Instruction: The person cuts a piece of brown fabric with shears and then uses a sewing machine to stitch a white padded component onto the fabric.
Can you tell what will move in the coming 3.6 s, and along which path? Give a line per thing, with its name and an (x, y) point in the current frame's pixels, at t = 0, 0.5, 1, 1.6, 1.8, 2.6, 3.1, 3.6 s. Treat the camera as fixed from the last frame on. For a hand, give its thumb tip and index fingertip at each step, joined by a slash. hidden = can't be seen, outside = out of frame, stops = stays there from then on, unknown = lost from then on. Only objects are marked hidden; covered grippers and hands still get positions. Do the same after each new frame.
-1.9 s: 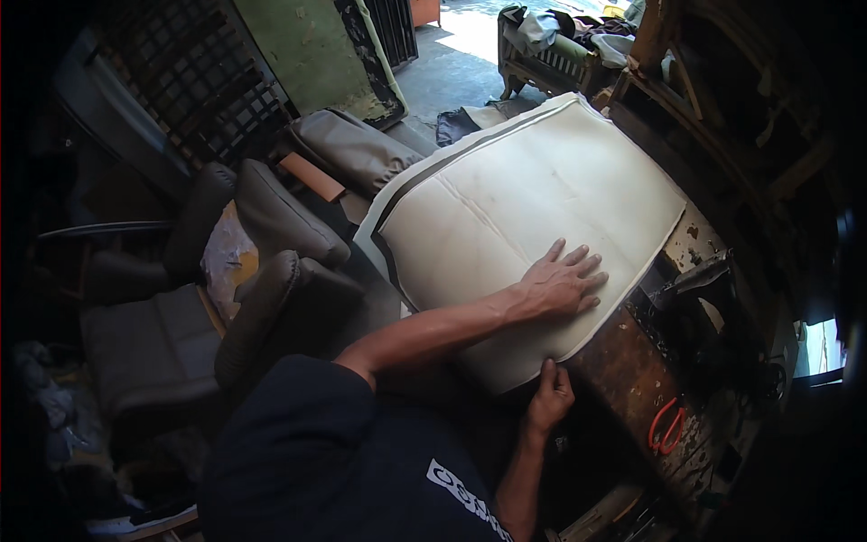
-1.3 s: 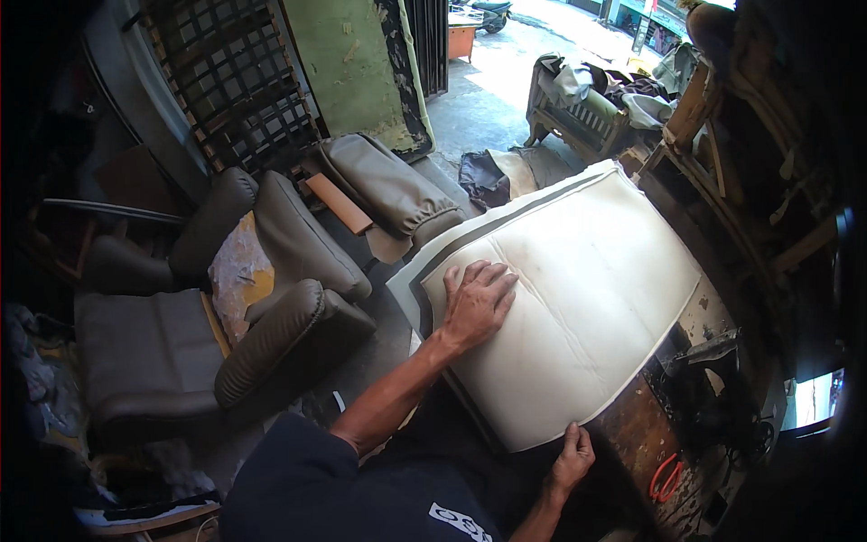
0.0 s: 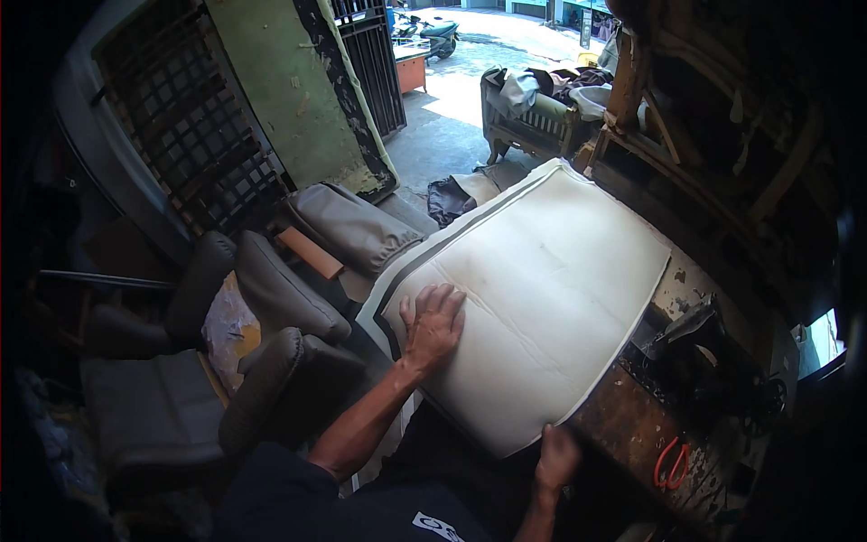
right hand: (549, 425)/(542, 440) (548, 425)/(542, 439) (548, 425)/(542, 435) (548, 426)/(542, 437) (548, 426)/(542, 437) (549, 425)/(543, 436) (600, 391)/(612, 370) (565, 380)/(580, 359)

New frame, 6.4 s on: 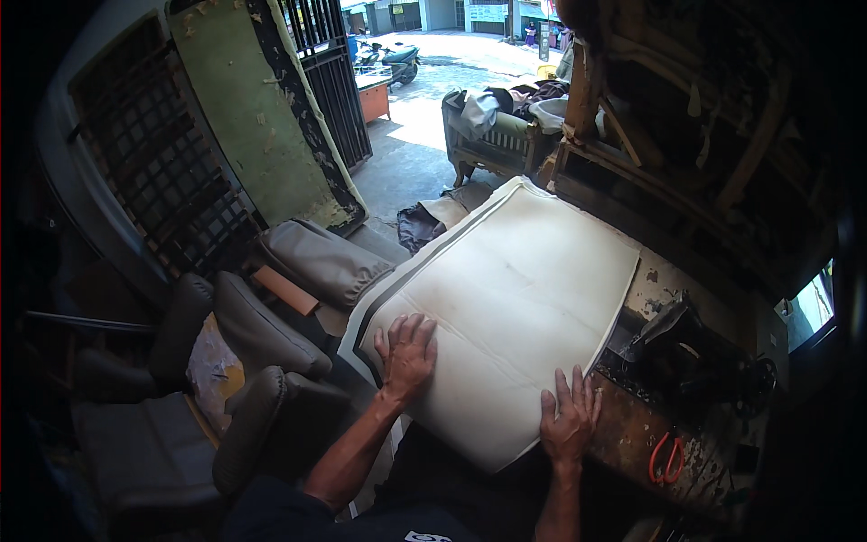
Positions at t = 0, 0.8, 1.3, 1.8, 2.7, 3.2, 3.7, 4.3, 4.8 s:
white-backed upholstery pattern panel: hidden (506, 309) (517, 308) (524, 310) (520, 311) (518, 310) (527, 309) (513, 310) (524, 311)

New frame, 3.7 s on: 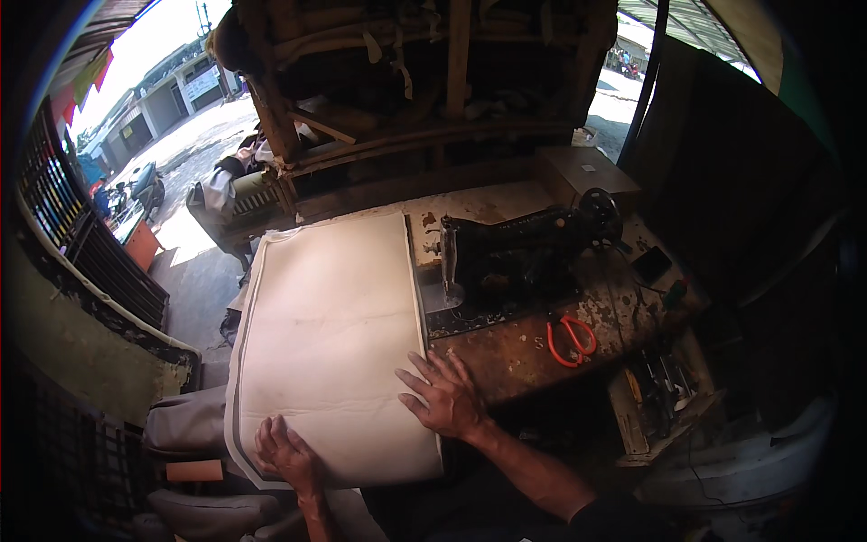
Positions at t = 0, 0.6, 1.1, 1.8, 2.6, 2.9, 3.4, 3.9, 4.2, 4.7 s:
white-backed upholstery pattern panel: (333, 346) (334, 349) (333, 349) (331, 349) (301, 365) (292, 344) (351, 377) stops
brown fabric panel with white padding: (234, 417) (234, 417) (234, 417) (234, 417) (368, 413) (360, 382) (415, 292) (431, 331) stops

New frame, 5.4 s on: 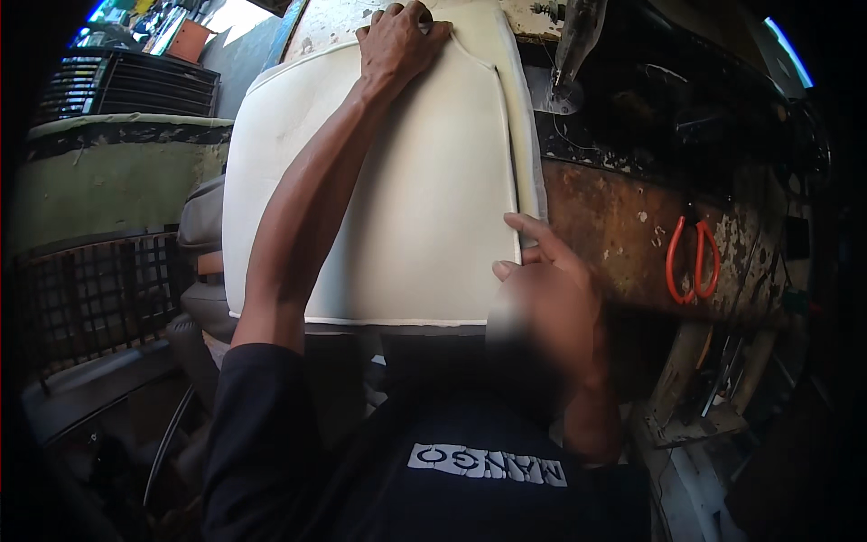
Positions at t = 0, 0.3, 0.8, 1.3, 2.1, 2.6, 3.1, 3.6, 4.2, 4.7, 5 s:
white-backed upholstery pattern panel: (379, 190) (374, 201) (361, 209) (366, 210) (366, 213) (364, 219) (372, 199) (363, 220) (356, 218) (340, 231) (200, 294)
brown fabric panel with white padding: (522, 135) (522, 135) (522, 135) (522, 135) (522, 135) (522, 135) (522, 135) (522, 135) (522, 135) (522, 135) (472, 107)
left hand: (450, 27)/(427, 20) (452, 25)/(430, 15) (446, 28)/(428, 23) (449, 30)/(429, 25) (443, 30)/(430, 27) (445, 31)/(437, 23) (448, 31)/(437, 23) (447, 31)/(437, 24) (448, 30)/(438, 23) (442, 23)/(432, 17) (218, 8)/(210, 10)
right hand: (509, 262)/(516, 222) (517, 274)/(523, 226) (515, 278)/(507, 244) (518, 283)/(509, 253) (512, 280)/(503, 250) (512, 278)/(504, 250) unknown

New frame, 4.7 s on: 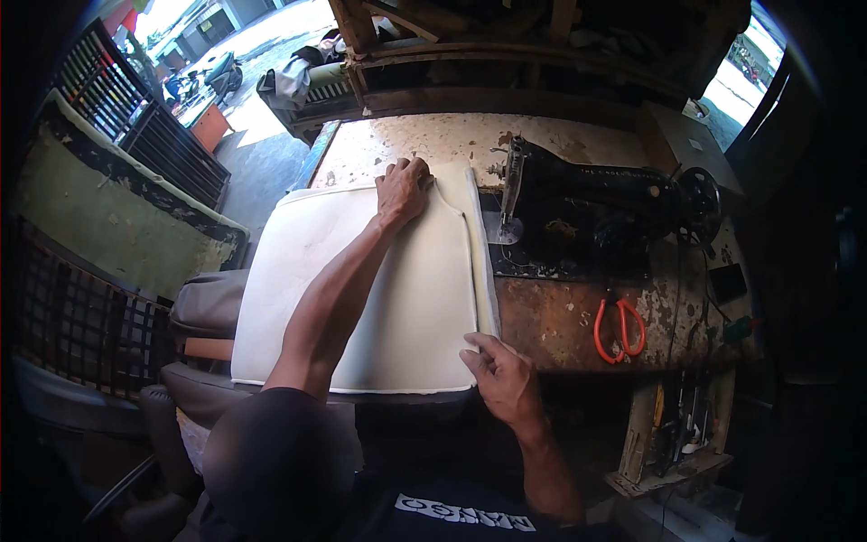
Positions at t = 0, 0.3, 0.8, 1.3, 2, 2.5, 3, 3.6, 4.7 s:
white-backed upholstery pattern panel: (371, 295) (322, 282) (67, 385) (206, 513) stops
brown fabric panel with white padding: (481, 264) (442, 246) (350, 297) (350, 296) (345, 327) (345, 324) (371, 329) (374, 336) (397, 334)
left hand: (427, 176)/(421, 171) (286, 129)/(279, 127) unknown
right hand: (468, 351)/(472, 335) (469, 340)/(478, 327) (474, 342)/(482, 316) (473, 346)/(482, 317) (526, 386)/(568, 348) (439, 413)/(470, 381) (476, 490)/(478, 462) (487, 489)/(491, 462) (536, 231)/(546, 230)

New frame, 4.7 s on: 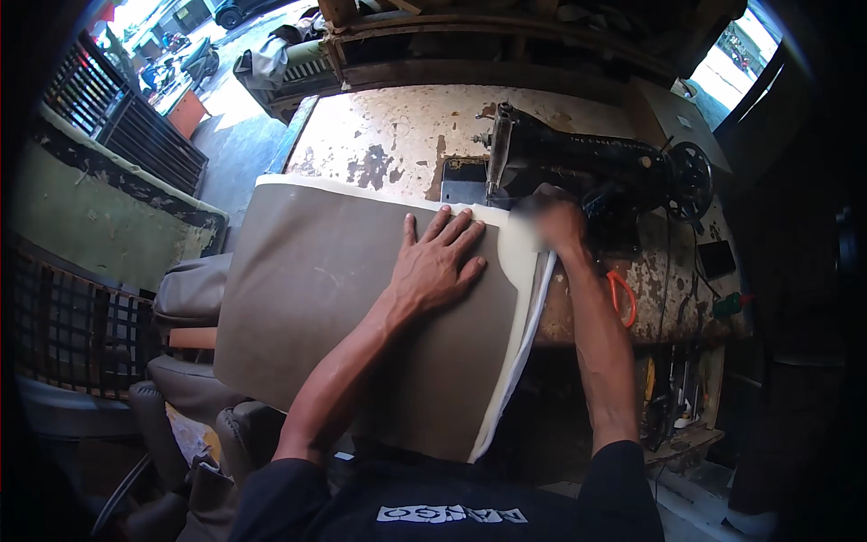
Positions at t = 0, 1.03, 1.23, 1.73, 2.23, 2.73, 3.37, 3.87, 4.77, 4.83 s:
brown fabric panel with white padding: (382, 312) (371, 303) (378, 299) (380, 296) (383, 293) (374, 293) (378, 295) (380, 271) (381, 219) (381, 216)
cardboard box: (677, 125) (677, 125) (677, 125) (663, 115) stops
left hand: (481, 263)/(478, 223) (485, 247)/(501, 211) (470, 248)/(483, 212) unknown
right hand: (522, 202)/(532, 202) (545, 190)/(547, 187) (670, 149)/(671, 143) (659, 107)/(659, 108) (658, 117)/(664, 124) (672, 164)/(669, 156) (509, 168)/(517, 145) (513, 178)/(517, 150) (520, 179)/(525, 153) (521, 179)/(524, 155)

